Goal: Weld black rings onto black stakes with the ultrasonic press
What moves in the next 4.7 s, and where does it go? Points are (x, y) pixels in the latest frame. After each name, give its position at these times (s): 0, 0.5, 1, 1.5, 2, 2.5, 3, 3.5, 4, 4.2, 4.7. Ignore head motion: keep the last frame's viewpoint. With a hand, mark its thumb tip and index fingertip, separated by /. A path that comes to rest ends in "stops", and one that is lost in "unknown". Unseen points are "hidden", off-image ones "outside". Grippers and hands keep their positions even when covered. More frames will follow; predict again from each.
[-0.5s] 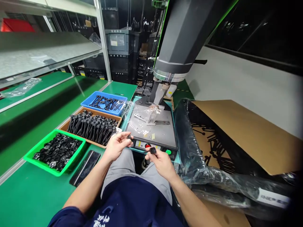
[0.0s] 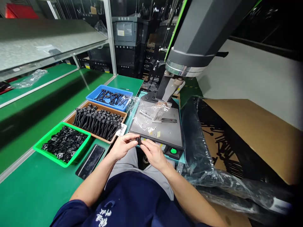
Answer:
black plastic stake: (141, 143) (144, 140) (150, 136) (166, 136) (170, 116) (168, 109) (166, 104) (165, 104) hidden hidden hidden
small black ring: (138, 139) (142, 136) (151, 129) (169, 125) (172, 113) (169, 106) (167, 102) stops
clear plastic film: (151, 115) (151, 115) (151, 115) (151, 115) (154, 110) (154, 106) stops
left hand: (138, 142)/(140, 136) (141, 139)/(144, 134) (150, 133)/(152, 127) (158, 135)/(160, 130) (168, 122)/(169, 111) (165, 118)/(170, 107) (163, 118)/(170, 106) (164, 118)/(170, 107) (165, 119)/(172, 109) (165, 119)/(172, 113) (165, 114)/(168, 109)
right hand: (142, 145)/(139, 147) (145, 140)/(145, 148) (151, 133)/(148, 138) (169, 126)/(168, 125) (169, 115)/(170, 112) (167, 109)/(166, 106) (163, 103)/(163, 101) (164, 102)/(165, 102) (175, 101)/(171, 102) (172, 103)/(172, 103) (174, 102)/(174, 104)

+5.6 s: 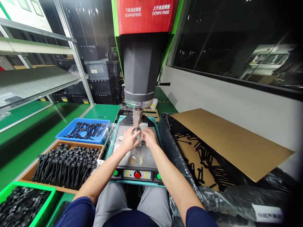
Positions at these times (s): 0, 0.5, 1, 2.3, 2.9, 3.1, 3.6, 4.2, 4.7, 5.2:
black plastic stake: hidden hidden (134, 136) (134, 136) (134, 136) (134, 136) (134, 136) (136, 132) (142, 131) (163, 151)
small black ring: (137, 130) (137, 130) hidden hidden hidden hidden hidden (136, 129) (142, 130) (167, 147)
clear plastic film: (132, 132) (132, 131) (129, 138) (129, 138) (129, 141) (129, 140) (128, 138) (129, 140) (131, 136) (129, 140)
left hand: (139, 140)/(140, 131) (139, 140)/(140, 131) (125, 161)/(126, 154) (113, 173)/(110, 166) (124, 174)/(121, 165) (126, 167)/(125, 163) (122, 153)/(125, 151) (123, 152)/(124, 148) (127, 152)/(127, 148) (132, 163)/(134, 162)
right hand: (141, 130)/(145, 129) (142, 129)/(145, 129) (158, 157)/(161, 153) (158, 164)/(161, 160) (132, 144)/(135, 141) (130, 143)/(132, 143) (129, 147)/(131, 144) (137, 131)/(138, 127) (140, 132)/(140, 129) (162, 149)/(164, 144)

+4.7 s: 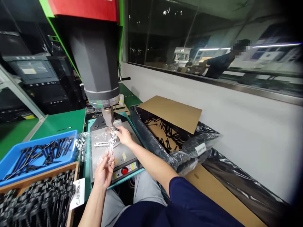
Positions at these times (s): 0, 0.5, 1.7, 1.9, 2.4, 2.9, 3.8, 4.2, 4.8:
black plastic stake: (117, 131) (140, 141) hidden hidden hidden hidden hidden hidden hidden
small black ring: (116, 129) (141, 136) hidden hidden hidden hidden hidden hidden hidden
clear plastic film: (107, 139) (106, 145) (106, 145) (106, 145) (106, 145) (106, 145) (123, 137) (119, 138) (125, 138)
left hand: (108, 158)/(107, 153) (116, 165)/(118, 164) outside/(53, 222) outside/(53, 220) (55, 224)/(57, 226) (90, 207)/(90, 205) (90, 152)/(96, 150) (90, 144)/(84, 143) (108, 157)/(100, 154)
right hand: (116, 132)/(114, 129) (139, 139)/(139, 135) (101, 183)/(101, 175) (103, 183)/(103, 179) (107, 176)/(107, 174) (119, 146)/(123, 140) (141, 129)/(137, 122) (145, 131)/(140, 123) (148, 128)/(149, 127)

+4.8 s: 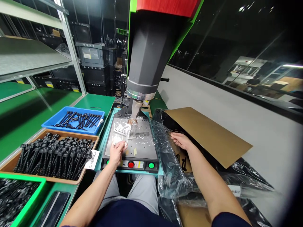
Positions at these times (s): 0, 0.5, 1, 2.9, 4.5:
clear plastic film: (142, 134) (147, 136) (133, 136) (128, 220) (123, 168)
left hand: (124, 142)/(118, 137) (126, 148)/(124, 144) (126, 147)/(126, 147) (95, 216)/(92, 226) (114, 143)/(113, 141)
right hand: (169, 135)/(171, 134) (172, 135)/(175, 135) (135, 131)/(134, 124) (167, 215)/(161, 220) (143, 144)/(144, 140)

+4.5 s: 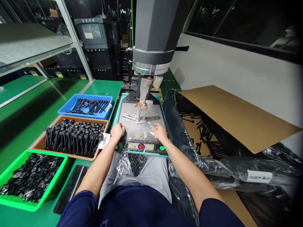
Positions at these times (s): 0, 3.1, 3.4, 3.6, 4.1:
clear plastic film: (134, 150) (127, 160) stops
black plastic stake: hidden hidden (153, 140) (145, 150) (134, 152)
left hand: (123, 127)/(122, 125) (46, 178)/(43, 174) (41, 175)/(43, 178) (34, 168)/(35, 168) (122, 149)/(122, 141)

